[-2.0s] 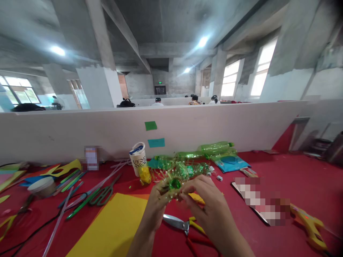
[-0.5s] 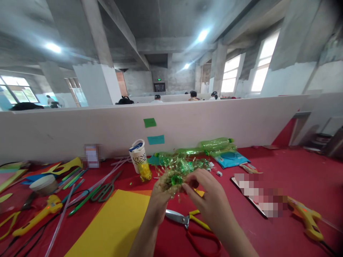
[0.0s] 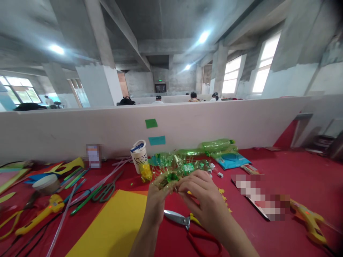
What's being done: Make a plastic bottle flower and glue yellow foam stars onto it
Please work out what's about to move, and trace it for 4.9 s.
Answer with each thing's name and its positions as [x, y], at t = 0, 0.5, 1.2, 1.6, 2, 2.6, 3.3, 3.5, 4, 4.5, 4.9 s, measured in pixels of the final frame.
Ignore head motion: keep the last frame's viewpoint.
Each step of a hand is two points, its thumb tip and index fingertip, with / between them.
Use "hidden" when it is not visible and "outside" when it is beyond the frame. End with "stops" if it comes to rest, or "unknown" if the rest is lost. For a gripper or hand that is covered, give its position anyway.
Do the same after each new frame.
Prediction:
right hand: [184, 190]/[180, 198] [184, 189]/[184, 197] [189, 187]/[183, 187] [192, 189]/[187, 193] [187, 184]/[185, 187] [181, 191]/[178, 199] [184, 187]/[181, 193] [185, 188]/[180, 189] [190, 184]/[184, 190] [186, 185]/[185, 188] [182, 190]/[179, 197]

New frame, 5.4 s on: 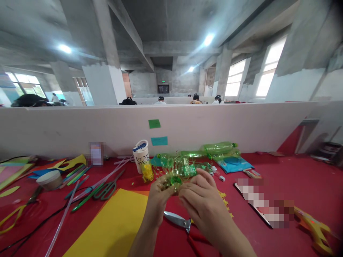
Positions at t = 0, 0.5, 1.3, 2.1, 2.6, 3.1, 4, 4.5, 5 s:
left hand: [179, 184]/[180, 174] [181, 184]/[179, 173] [181, 185]/[180, 171] [180, 184]/[180, 179] [181, 185]/[181, 175] [180, 184]/[179, 172] [181, 185]/[180, 172] [180, 186]/[176, 169] [179, 184]/[173, 173]
right hand: [184, 194]/[179, 203] [189, 186]/[186, 191] [191, 186]/[188, 185] [190, 191]/[187, 201] [189, 190]/[188, 196] [193, 192]/[188, 190] [194, 190]/[190, 190] [204, 187]/[197, 187] [202, 185]/[199, 186]

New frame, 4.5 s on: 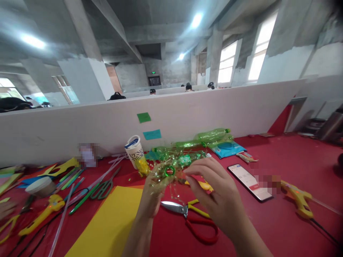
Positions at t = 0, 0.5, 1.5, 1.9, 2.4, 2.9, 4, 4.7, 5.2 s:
green plastic bottle flower: [169, 171] [166, 170] [166, 172] [169, 170] [170, 170] [170, 171] [165, 168] [156, 190] [155, 198]
left hand: [171, 177]/[167, 161] [171, 175]/[164, 166] [172, 175]/[164, 167] [173, 175]/[165, 167] [173, 175]/[163, 166] [173, 175]/[164, 167] [167, 173]/[159, 164] [159, 197]/[155, 189] [157, 204]/[153, 195]
right hand: [191, 176]/[184, 177] [190, 174]/[187, 175] [185, 171]/[186, 173] [194, 167]/[191, 169] [191, 169]/[190, 168] [188, 171]/[186, 166] [193, 170]/[189, 168] [206, 214]/[197, 211] [207, 227]/[201, 220]

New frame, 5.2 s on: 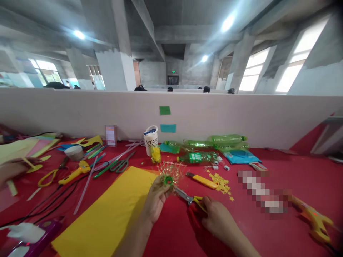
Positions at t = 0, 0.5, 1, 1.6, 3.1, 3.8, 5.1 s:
scissors with red and yellow handles: [191, 200] [210, 189] [206, 198] [198, 207] stops
left hand: [170, 184]/[166, 177] [166, 183]/[162, 174] [162, 181]/[161, 173] stops
right hand: [210, 219]/[205, 211] [206, 205]/[206, 208] [207, 212]/[204, 222] [197, 220]/[210, 227] stops

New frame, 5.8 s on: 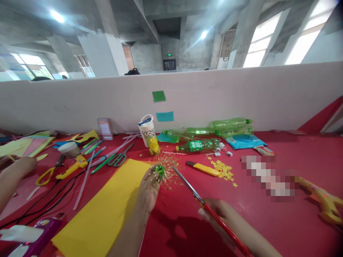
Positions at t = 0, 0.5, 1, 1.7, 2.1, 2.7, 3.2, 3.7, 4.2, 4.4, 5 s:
right hand: [198, 210]/[213, 219] [198, 211]/[213, 219] [195, 208]/[213, 215] [197, 209]/[212, 220] [197, 210]/[213, 219] [196, 211]/[212, 219] [196, 209]/[212, 218] [198, 203]/[213, 214] [198, 207]/[211, 222] stops

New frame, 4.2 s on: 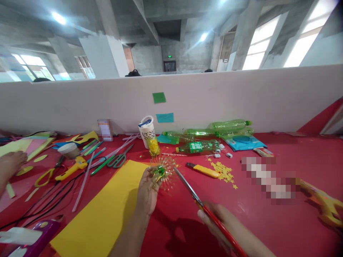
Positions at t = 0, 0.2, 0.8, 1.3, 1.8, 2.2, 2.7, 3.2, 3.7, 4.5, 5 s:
scissors with red and yellow handles: [198, 201] [198, 199] [198, 199] [199, 197] [198, 198] [204, 194] [197, 199] [198, 197] [198, 198] [198, 199] [202, 195]
right hand: [198, 209]/[211, 224] [196, 211]/[213, 222] [196, 211]/[211, 222] [196, 208]/[211, 219] [195, 210]/[212, 219] [201, 203]/[210, 216] [196, 210]/[211, 222] [196, 209]/[211, 221] [196, 209]/[212, 220] [195, 209]/[210, 219] [199, 205]/[209, 216]

